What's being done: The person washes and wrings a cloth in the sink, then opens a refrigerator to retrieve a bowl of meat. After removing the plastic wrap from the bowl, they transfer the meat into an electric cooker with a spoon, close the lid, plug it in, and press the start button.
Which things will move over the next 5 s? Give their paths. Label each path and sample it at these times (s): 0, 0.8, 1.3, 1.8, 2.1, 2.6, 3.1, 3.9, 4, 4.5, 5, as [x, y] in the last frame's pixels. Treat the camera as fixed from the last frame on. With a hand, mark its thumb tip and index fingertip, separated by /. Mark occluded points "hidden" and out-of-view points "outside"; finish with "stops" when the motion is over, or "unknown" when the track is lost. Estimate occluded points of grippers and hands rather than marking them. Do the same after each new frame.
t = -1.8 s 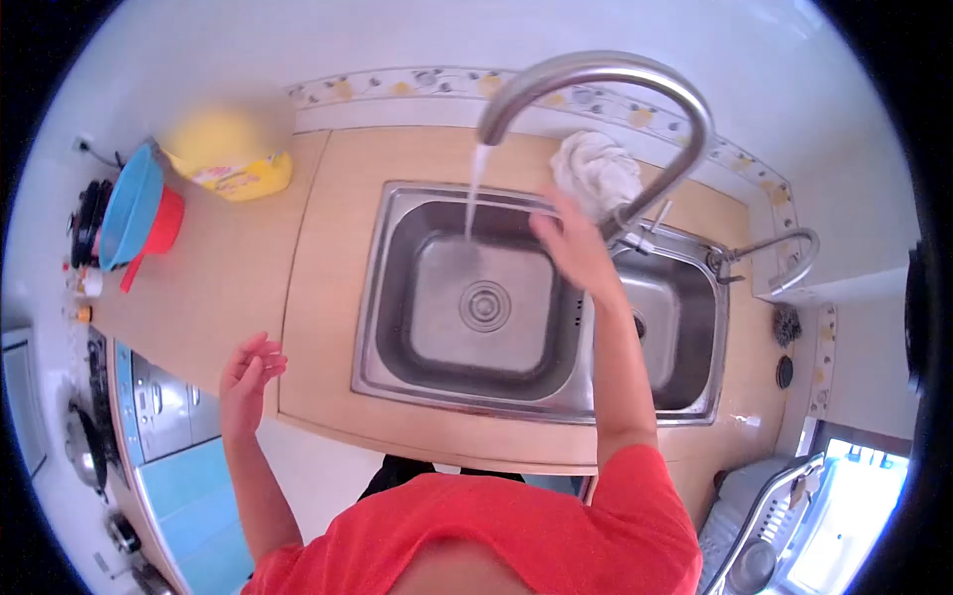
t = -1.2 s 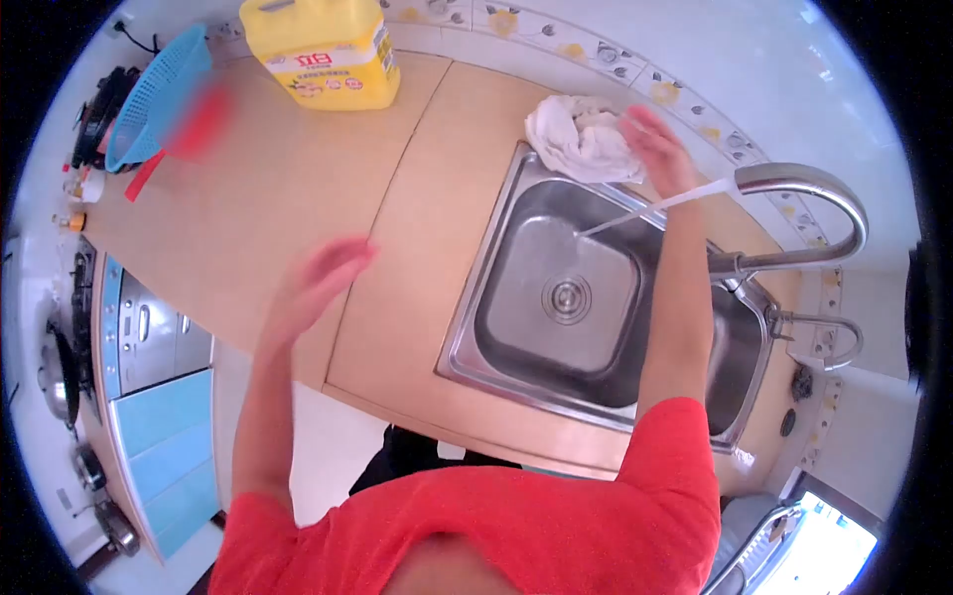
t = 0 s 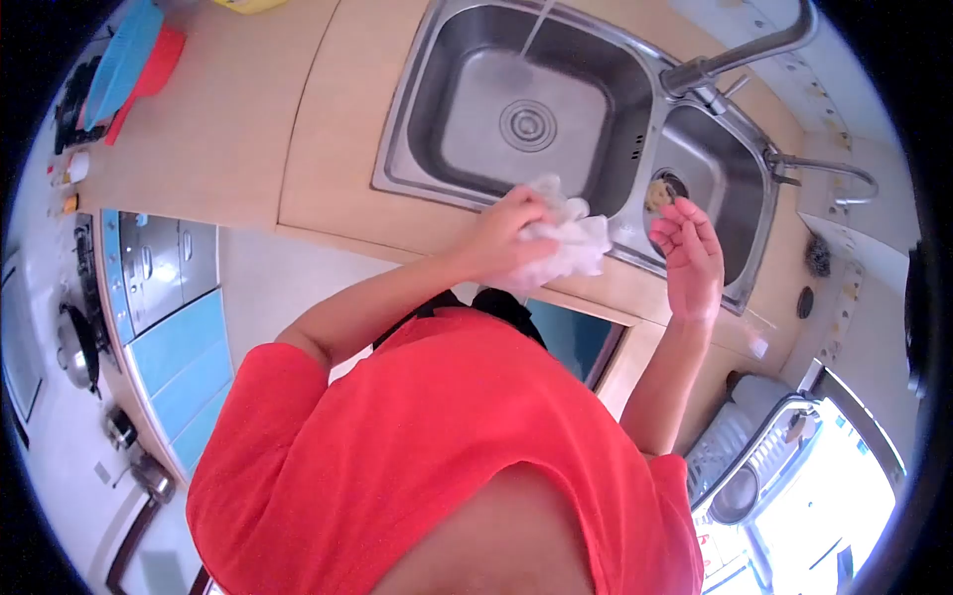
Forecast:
white cloth: [563, 241] [539, 126] [513, 141] [568, 146] [535, 156] [575, 157] [521, 149] [527, 157] [528, 138] [550, 125] [606, 95]
left hand: [548, 239]/[549, 221] [512, 104]/[490, 78] [459, 120]/[456, 103] [611, 148]/[600, 137] [526, 111]/[511, 103] [615, 155]/[597, 125] [503, 91]/[476, 78] [530, 97]/[519, 99] [513, 98]/[502, 99] [495, 121]/[503, 84] [500, 61]/[507, 51]
right hand: [691, 224]/[680, 202] [618, 203]/[620, 178] [563, 141]/[579, 129] [579, 109]/[552, 108] [565, 116]/[555, 123] [612, 113]/[588, 124] [576, 119]/[565, 128] [549, 113]/[534, 118] [570, 120]/[563, 125] [635, 90]/[618, 84] [757, 88]/[736, 71]

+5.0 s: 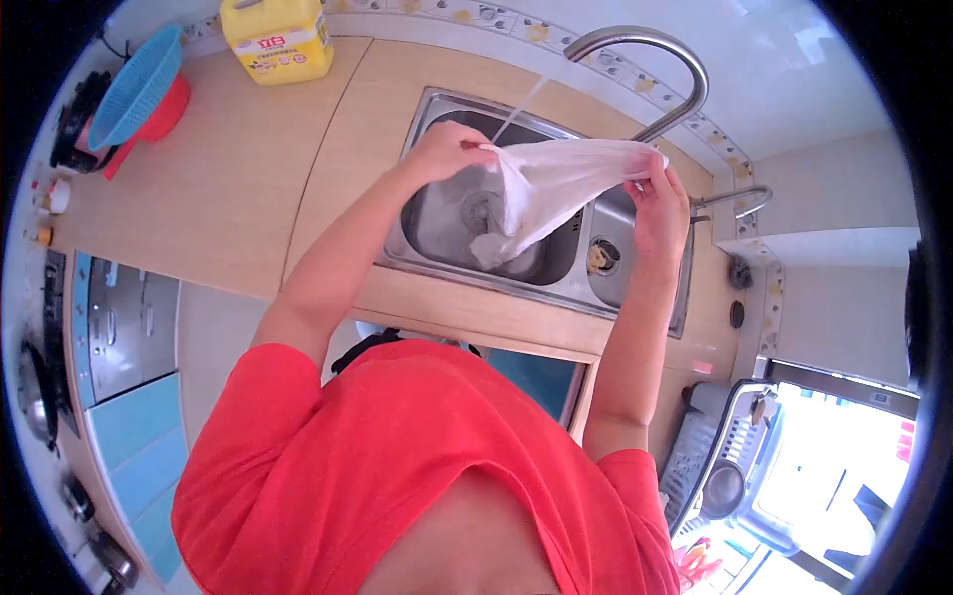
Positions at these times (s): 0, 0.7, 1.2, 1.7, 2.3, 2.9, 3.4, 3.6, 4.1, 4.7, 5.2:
white cloth: [554, 181] [519, 170] [546, 183] [485, 203] [505, 205] [492, 210] [482, 175] [491, 167] [490, 175] [502, 192] [498, 210]
left hand: [486, 160]/[489, 152] [427, 138]/[440, 132] [415, 171]/[402, 166] [501, 165]/[516, 164] [458, 173]/[466, 151] [472, 188]/[463, 164] [494, 173]/[482, 127] [502, 163]/[499, 101] [495, 173]/[510, 118] [437, 156]/[460, 142] [416, 189]/[423, 191]
right hand: [659, 158]/[645, 150] [661, 155]/[646, 144] [732, 148]/[719, 134] [512, 256]/[516, 249] [549, 208]/[536, 222] [521, 203]/[504, 211] [513, 213]/[506, 207] [520, 196]/[515, 199] [493, 211]/[496, 217] [603, 186]/[605, 188] [604, 202]/[597, 195]

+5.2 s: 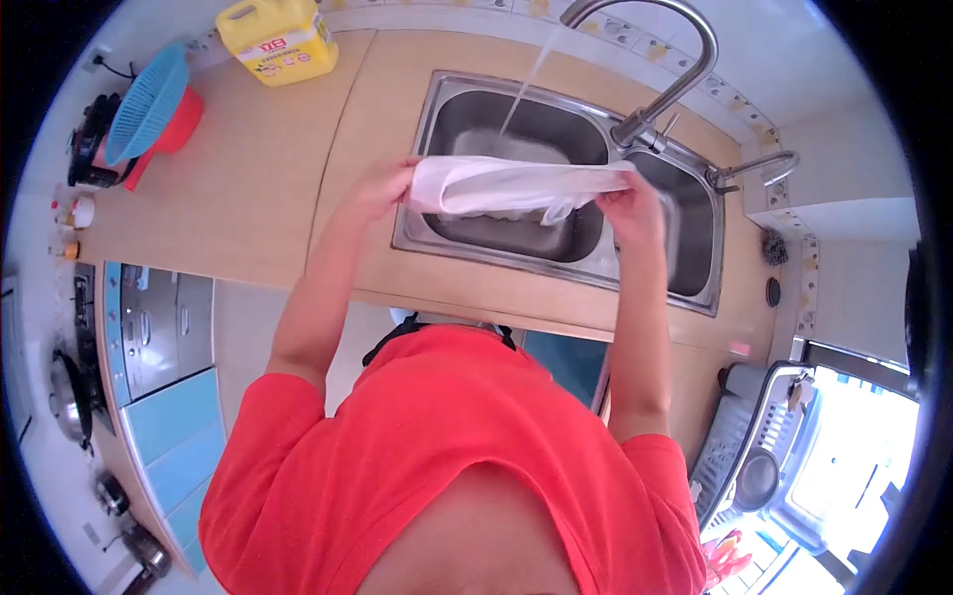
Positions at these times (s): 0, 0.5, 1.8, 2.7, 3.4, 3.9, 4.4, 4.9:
white cloth: [514, 186] [515, 218] [512, 188] [560, 84] [566, 120] [538, 164] [512, 192] [505, 190]
left hand: [427, 170]/[436, 173] [464, 183]/[468, 187] [502, 158]/[498, 162] [497, 19]/[501, 3] [495, 53]/[501, 32] [491, 127]/[487, 106] [503, 169]/[496, 149] [502, 170]/[495, 164]
right hand: [625, 172]/[616, 166] [579, 204]/[569, 205] [546, 167]/[551, 164] [732, 78]/[734, 81] [726, 142]/[715, 112] [650, 175]/[642, 153] [536, 174]/[544, 160] [526, 174]/[539, 163]

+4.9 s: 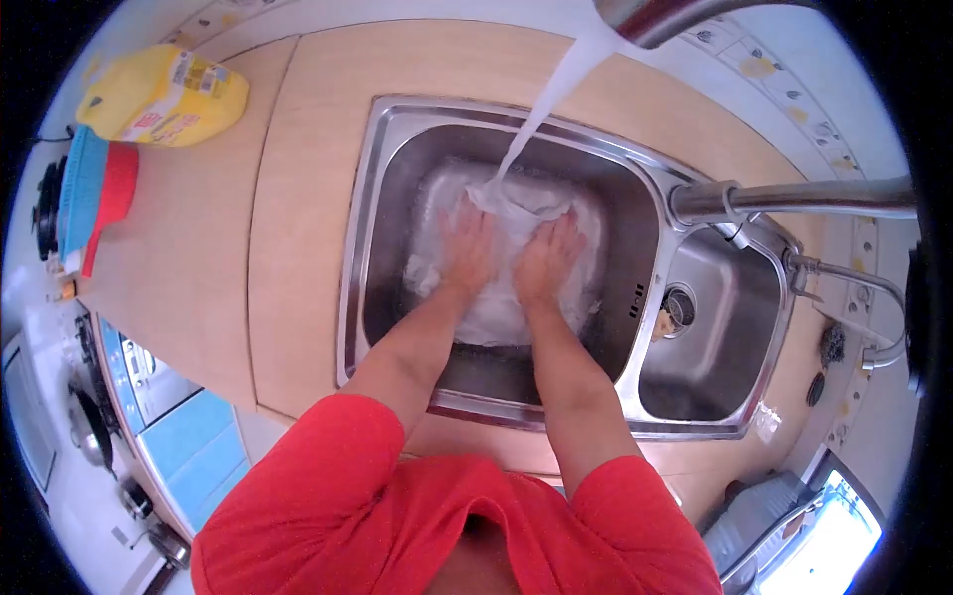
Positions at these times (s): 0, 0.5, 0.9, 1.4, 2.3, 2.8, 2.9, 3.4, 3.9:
white cloth: [503, 260] [518, 285] outside [536, 293] [517, 240] [509, 370] [469, 579] [500, 461] [507, 271]
left hand: [500, 233]/[490, 221] [440, 219]/[437, 215] unknown
right hand: [536, 234]/[556, 217] [630, 256]/[646, 244] unknown

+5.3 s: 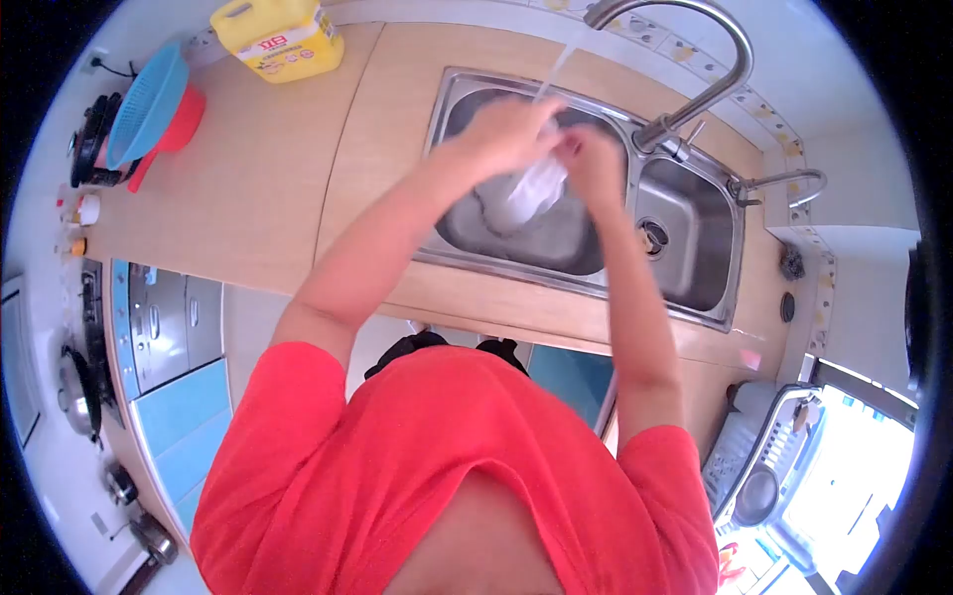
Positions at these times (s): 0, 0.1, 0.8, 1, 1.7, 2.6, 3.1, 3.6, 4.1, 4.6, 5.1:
white cloth: [529, 190] [515, 203] [644, 131] [572, 168] [550, 198] [516, 168] [530, 193] [544, 178] [519, 204] [518, 219] [532, 225]
left hand: [555, 144]/[561, 112] [505, 197]/[516, 169] [563, 140]/[568, 124] [549, 157]/[561, 124] [516, 173]/[496, 183] [499, 169]/[479, 148] [522, 182]/[514, 162] [535, 170]/[537, 141] [507, 158]/[495, 154] [498, 181]/[491, 164] [508, 195]/[504, 180]
right hand: [552, 146]/[561, 140] [536, 198]/[544, 201] [849, 139]/[846, 133] [684, 178]/[683, 174] [595, 181]/[587, 182] [532, 178]/[550, 156] [560, 203]/[565, 199] [589, 195]/[585, 192] [620, 203]/[613, 193] [613, 196]/[608, 185] [714, 147]/[717, 148]

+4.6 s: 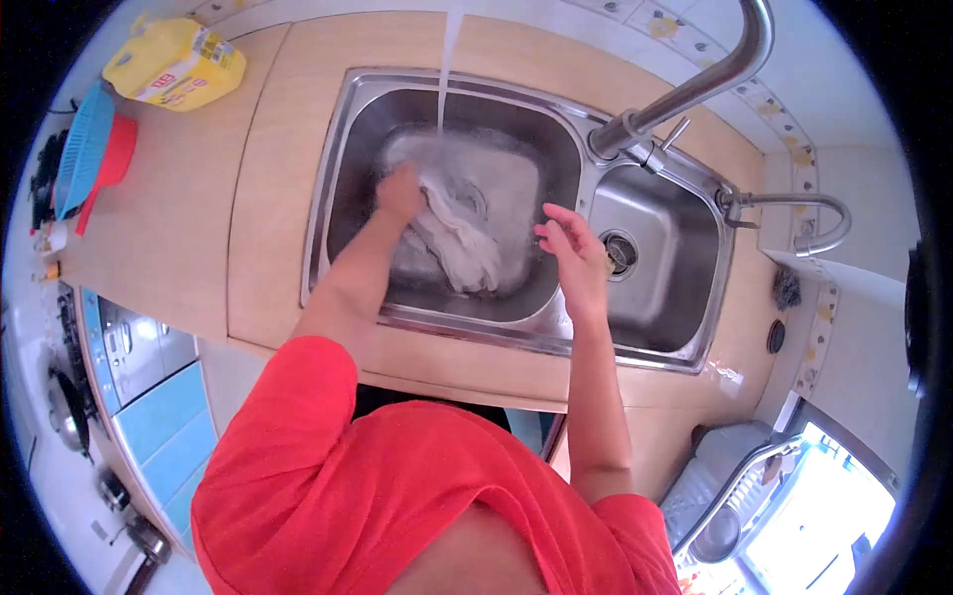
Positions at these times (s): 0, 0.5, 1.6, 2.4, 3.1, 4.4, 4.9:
white cloth: [451, 238] [466, 246] [405, 201] [430, 223] [418, 230] [469, 197] [447, 200]
left hand: [427, 194]/[419, 175] [436, 213]/[434, 194] [303, 246]/[336, 183] [455, 153]/[453, 162] [438, 183]/[458, 137] [448, 201]/[430, 157] [415, 190]/[417, 164]
right hand: [545, 230]/[542, 213] [700, 161]/[705, 158] [481, 210]/[463, 190] [399, 241]/[411, 217] [518, 233]/[511, 235] [514, 296]/[517, 278] [508, 306]/[507, 289]

